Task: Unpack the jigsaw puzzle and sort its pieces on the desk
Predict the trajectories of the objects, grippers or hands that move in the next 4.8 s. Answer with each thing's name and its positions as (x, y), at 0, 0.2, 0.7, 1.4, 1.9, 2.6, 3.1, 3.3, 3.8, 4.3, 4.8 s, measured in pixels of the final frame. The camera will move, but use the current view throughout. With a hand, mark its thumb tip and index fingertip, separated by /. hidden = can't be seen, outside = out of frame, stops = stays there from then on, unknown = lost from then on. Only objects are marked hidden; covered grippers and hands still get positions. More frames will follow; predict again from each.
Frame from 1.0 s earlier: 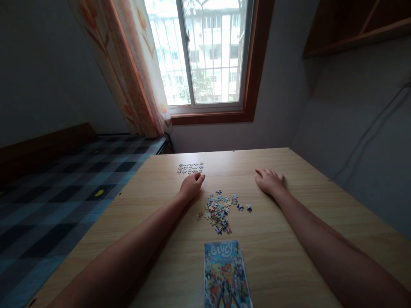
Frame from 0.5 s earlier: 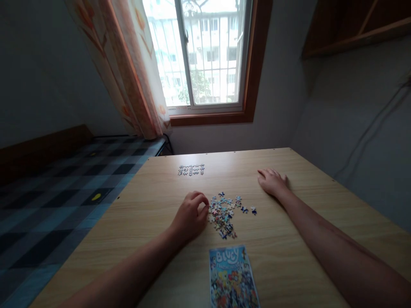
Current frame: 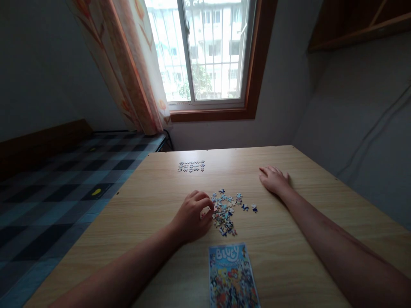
dark blue jigsaw piece: hidden hidden hidden (220, 235) (199, 184) (177, 185) (176, 183) (176, 183) (176, 181) (175, 178) (176, 177)
left hand: (211, 212)/(213, 214) (216, 223)/(217, 226) (221, 234)/(224, 235) (217, 234)/(219, 236) (197, 189)/(195, 187) (172, 183)/(176, 178) (179, 185)/(182, 184) (178, 183)/(182, 182) (175, 180)/(179, 181) (174, 179)/(178, 178) (173, 178)/(178, 177)

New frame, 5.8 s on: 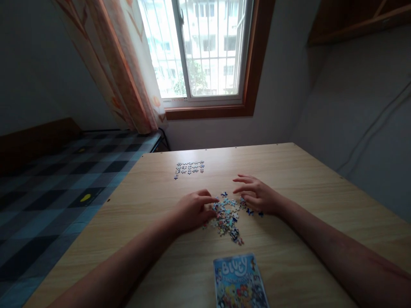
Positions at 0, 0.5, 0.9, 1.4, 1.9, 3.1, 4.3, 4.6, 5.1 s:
multicoloured jigsaw piece: hidden hidden hidden hidden (215, 208) (184, 184) (182, 178) stops
blue and white jigsaw piece: hidden (216, 205) (211, 197) (206, 203) stops
left hand: (218, 214)/(221, 204) (214, 213)/(218, 206) (208, 199)/(211, 201) (197, 195)/(202, 198) (214, 211)/(218, 209) (180, 191)/(183, 188) (183, 187)/(183, 179) (185, 186)/(187, 179) (204, 210)/(192, 213)
right hand: (244, 197)/(234, 195) (238, 212)/(232, 208) (237, 208)/(234, 209) (240, 191)/(238, 194) (248, 179)/(243, 178) (249, 182)/(243, 182) (247, 184)/(243, 184) (248, 183)/(243, 183) (245, 187)/(239, 188)

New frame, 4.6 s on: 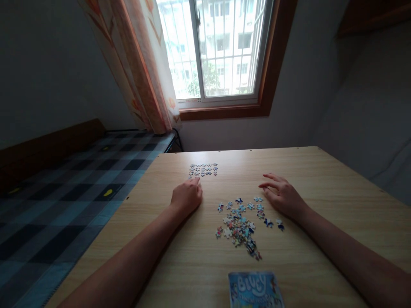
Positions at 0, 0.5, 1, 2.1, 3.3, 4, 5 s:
bluish jigsaw piece: hidden hidden hidden (205, 190) (202, 180) stops
left hand: (199, 188)/(200, 181) (219, 215)/(205, 217) (225, 217)/(210, 219) (203, 193)/(202, 197) (204, 193)/(204, 184) (192, 188)/(191, 179) (190, 185)/(192, 179)
right hand: (265, 189)/(260, 188) (262, 193)/(256, 194) (241, 233)/(232, 229) (266, 190)/(261, 193) (261, 191)/(257, 193) stops

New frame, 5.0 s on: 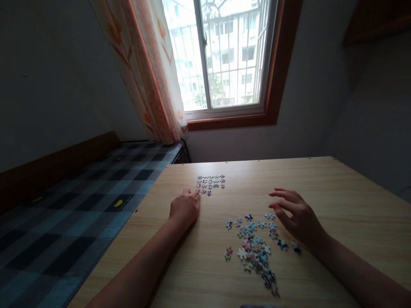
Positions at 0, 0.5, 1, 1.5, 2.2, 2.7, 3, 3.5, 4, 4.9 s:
left hand: (198, 197)/(200, 191) (200, 196)/(201, 189) (197, 194)/(198, 187) (192, 186)/(193, 181) (190, 175)/(198, 181) (197, 178)/(198, 178) (194, 175)/(198, 174) (209, 191)/(207, 174) (202, 181)/(198, 172) (202, 182)/(198, 172)
right hand: (275, 206)/(271, 210) (275, 206)/(271, 209) (275, 206)/(271, 209) (280, 198)/(274, 202) stops

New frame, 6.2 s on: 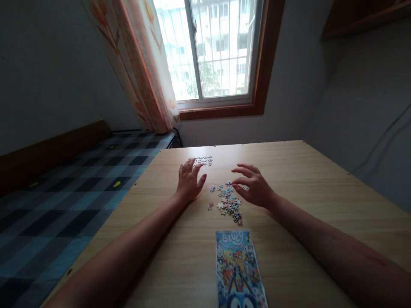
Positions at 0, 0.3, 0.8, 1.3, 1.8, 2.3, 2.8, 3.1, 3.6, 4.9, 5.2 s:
pale pinkish jigsaw piece: hidden hidden hidden hidden hidden hidden hidden (221, 199) (214, 184) hidden (204, 171)
left hand: (203, 174)/(202, 166) (205, 179)/(202, 185) (211, 184)/(201, 193) (211, 186)/(201, 194) (219, 199)/(208, 202) (219, 200)/(207, 201) (216, 199)/(208, 202) (221, 204)/(220, 203) (213, 186)/(213, 188) (205, 183)/(206, 175) (205, 182)/(205, 175)
right hand: (235, 186)/(233, 188) (223, 204)/(221, 203) (223, 204)/(221, 204) (228, 197)/(221, 199) (230, 202)/(225, 203) (227, 205)/(224, 204) (227, 204)/(225, 205) (226, 202)/(225, 203) (232, 185)/(230, 188) (239, 178)/(237, 181) (239, 178)/(237, 181)

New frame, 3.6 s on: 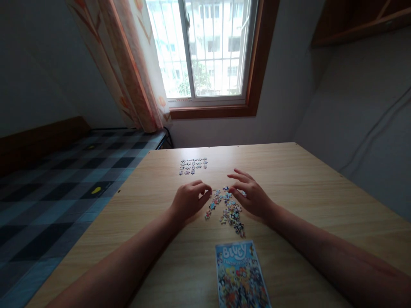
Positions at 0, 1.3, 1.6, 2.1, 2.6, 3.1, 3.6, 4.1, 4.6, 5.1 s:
pale pinkish jigsaw piece: (213, 190) hidden (200, 175) (199, 172) stops
left hand: (210, 192)/(210, 194) (201, 188)/(202, 180) (201, 187)/(200, 179) (203, 181)/(200, 175) (202, 180)/(199, 175) (206, 179)/(201, 176) (216, 191)/(203, 193) (218, 199)/(203, 194) (214, 199)/(202, 195) (213, 198)/(202, 195)
right hand: (232, 191)/(229, 194) (239, 183)/(236, 186) (239, 182)/(236, 186) (239, 181)/(236, 186) (239, 181)/(236, 185) (238, 186)/(233, 188) (239, 198)/(228, 202) (239, 195)/(230, 198) (233, 207)/(218, 203) (235, 210)/(219, 211)

